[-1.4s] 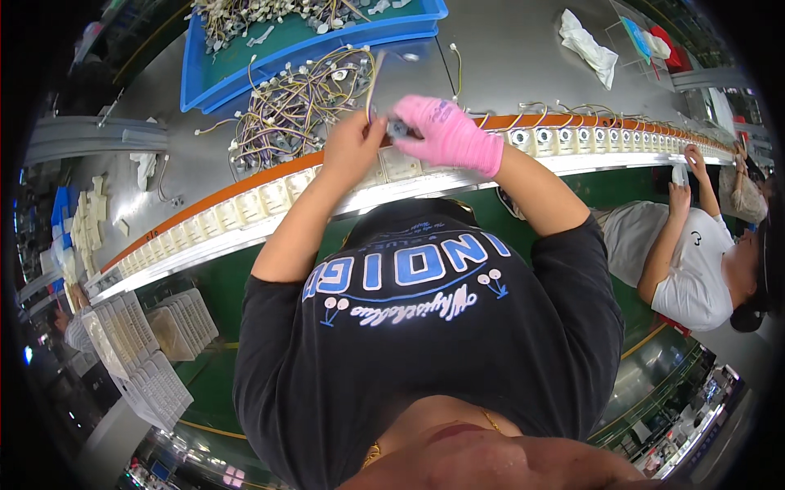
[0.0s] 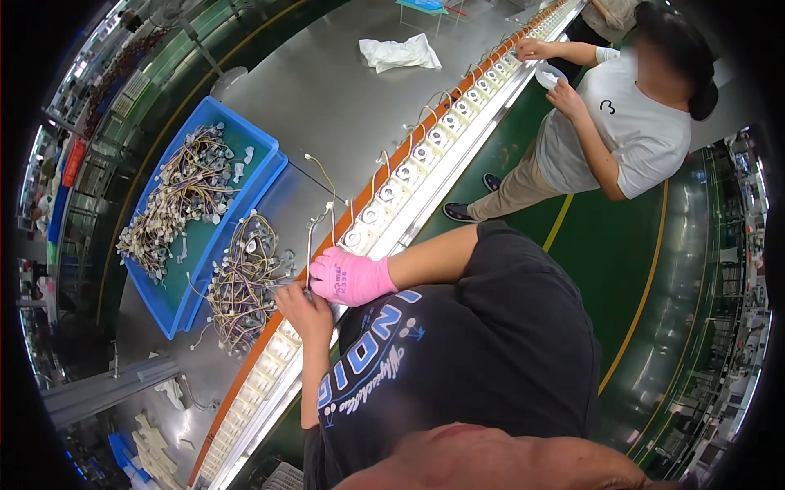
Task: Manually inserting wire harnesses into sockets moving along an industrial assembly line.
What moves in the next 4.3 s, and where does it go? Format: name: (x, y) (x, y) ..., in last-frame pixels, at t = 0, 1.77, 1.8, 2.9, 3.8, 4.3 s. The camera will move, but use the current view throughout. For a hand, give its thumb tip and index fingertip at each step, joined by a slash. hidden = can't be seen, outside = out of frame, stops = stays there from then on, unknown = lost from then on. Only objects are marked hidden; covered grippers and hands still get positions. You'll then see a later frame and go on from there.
wire harness with small round motor: (309, 279) (312, 290) (313, 290) (340, 260) stops
wire harness with small round motor: hidden hidden hidden (304, 236) (304, 236) (298, 216)
left hand: (313, 290)/(304, 285) (317, 286)/(307, 286) (317, 285)/(307, 285) (321, 280)/(315, 274) (326, 280)/(316, 275) (317, 283)/(312, 279)
right hand: (329, 296)/(326, 286) (323, 280)/(317, 279) (325, 278)/(320, 277) (334, 260)/(328, 255) (319, 253)/(318, 244) (308, 218)/(301, 211)

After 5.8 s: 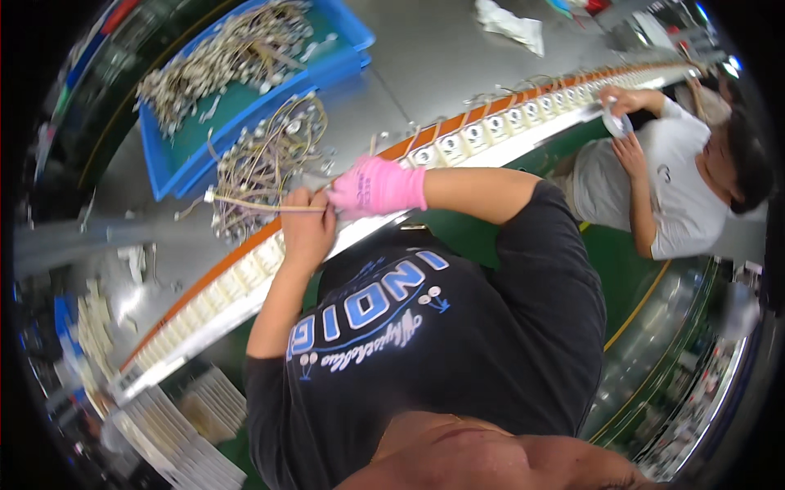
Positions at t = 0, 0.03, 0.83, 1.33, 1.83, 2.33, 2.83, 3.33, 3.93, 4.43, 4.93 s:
wire harness with small round motor: hidden hidden hidden hidden hidden hidden hidden hidden (328, 144) (280, 128) (298, 201)
left hand: (327, 208)/(325, 198) (326, 208)/(324, 197) (330, 210)/(326, 199) (323, 207)/(321, 201) (323, 206)/(318, 200) (324, 209)/(319, 199) (339, 196)/(337, 191) (343, 201)/(339, 191) (342, 202)/(337, 195) (301, 180)/(317, 183) (282, 191)/(297, 198)
right hand: (351, 204)/(350, 192) (349, 208)/(349, 196) (339, 238)/(327, 225) (338, 204)/(333, 196) (345, 207)/(342, 195) (339, 210)/(339, 206) (362, 190)/(356, 187) (362, 187)/(359, 178) (333, 148)/(339, 136) (282, 139)/(287, 125) (305, 206)/(301, 188)

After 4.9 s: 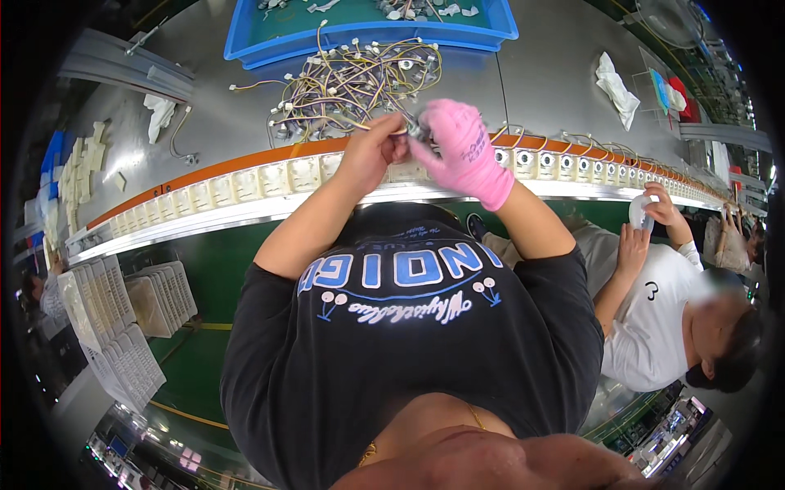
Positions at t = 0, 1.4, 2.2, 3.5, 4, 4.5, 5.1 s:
wire harness with small round motor: (413, 130) (407, 149) stops
left hand: (395, 112)/(405, 127) (399, 153)/(393, 150) (387, 156)/(389, 145) (408, 154)/(402, 143) stops
right hand: (414, 139)/(426, 120) (413, 163)/(410, 147) (398, 171)/(404, 161) (431, 155)/(424, 146) (429, 142)/(429, 135) (426, 139)/(429, 126) (423, 148)/(421, 137)

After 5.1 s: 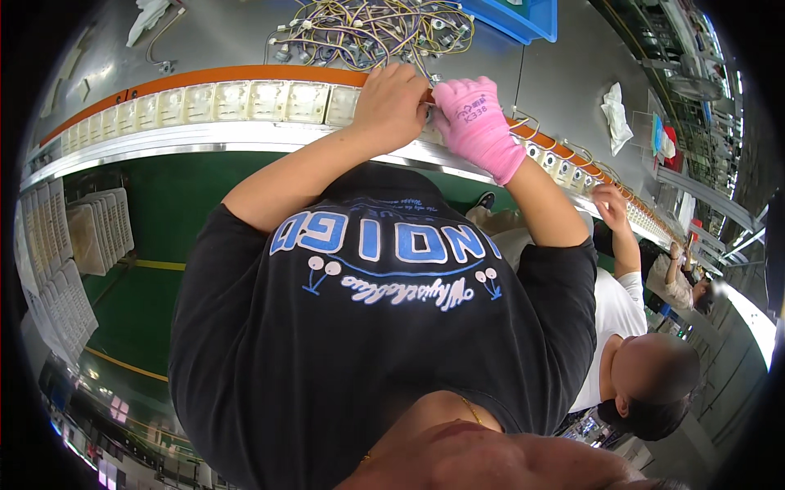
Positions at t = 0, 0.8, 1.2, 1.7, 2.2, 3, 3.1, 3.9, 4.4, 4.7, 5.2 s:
wire harness with small round motor: hidden hidden hidden (448, 8) outside (407, 68) (405, 79) (376, 97) (377, 76) (380, 78) (377, 87)
left hand: (420, 104)/(420, 96) (419, 107)/(424, 98) (417, 102)/(422, 93) (412, 21)/outside (428, 14)/(422, 15) (395, 51)/(398, 63) (393, 64)/(386, 70) (356, 96)/(362, 83) (361, 97)/(364, 84) (359, 93)/(358, 85) (363, 93)/(358, 87)
right hand: (438, 109)/(439, 98) (445, 112)/(447, 103) (427, 32)/(429, 23) (460, 1)/(462, 5) outside/(472, 4) (398, 86)/(405, 60) (396, 95)/(403, 70) (364, 119)/(374, 109) (375, 102)/(370, 79) (381, 102)/(381, 88) (386, 105)/(389, 97)

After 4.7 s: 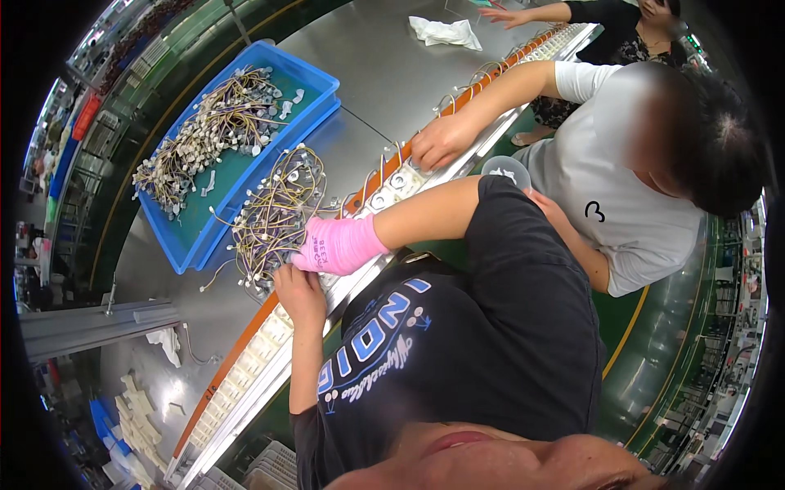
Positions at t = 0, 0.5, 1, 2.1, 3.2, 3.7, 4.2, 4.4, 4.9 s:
wire harness with small round motor: (298, 262) (304, 266) (302, 272) (308, 266) (319, 262) stops
wire harness with small round motor: hidden hidden hidden hidden hidden (297, 196) (264, 168) (246, 159) (227, 161)
left hand: (311, 270)/(304, 268) (312, 268)/(304, 270) (312, 270)/(303, 267) (313, 266)/(308, 264) (327, 264)/(318, 257) (322, 259)/(313, 255) (315, 270)/(309, 270) (307, 272)/(303, 273) (287, 275)/(273, 260)
right hand: (322, 262)/(311, 258) (327, 259)/(324, 253) (324, 271)/(321, 265) (331, 255)/(321, 255) (337, 244)/(334, 236) (299, 198)/(313, 188) (268, 174)/(276, 171) (246, 163)/(253, 168) (225, 166)/(233, 166)

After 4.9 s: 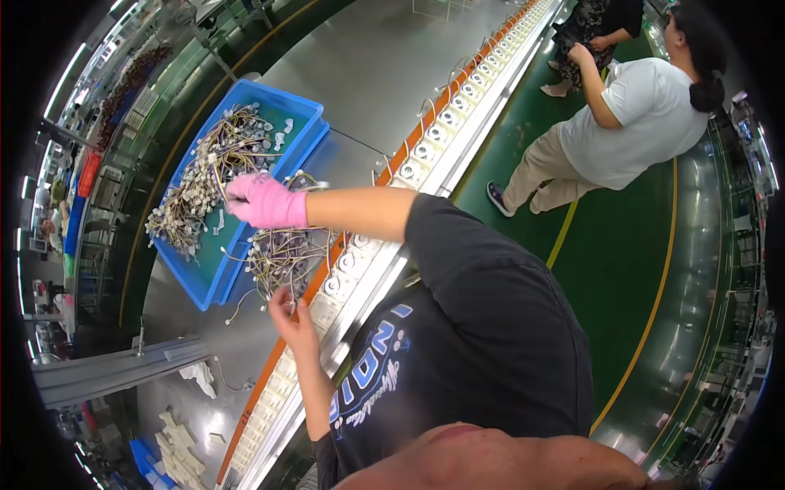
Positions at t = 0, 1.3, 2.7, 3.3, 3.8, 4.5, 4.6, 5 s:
wire harness with small round motor: (229, 202) (303, 301) (307, 309) (301, 315) (304, 311) (307, 318) stops
wire harness with small round motor: hidden hidden hidden hidden hidden (290, 235) (297, 228) (270, 180)
left hand: (304, 299)/(288, 286) (313, 303)/(310, 303) (316, 308)/(307, 311) (318, 306)/(310, 304) (320, 298)/(314, 297) (319, 302)/(314, 300) stops
right hand: (228, 207)/(235, 206) (321, 303)/(313, 293) (333, 300)/(318, 299) (328, 304)/(325, 298) (334, 287)/(327, 282) (292, 246)/(287, 236) (299, 233)/(294, 224) (263, 193)/(265, 188)

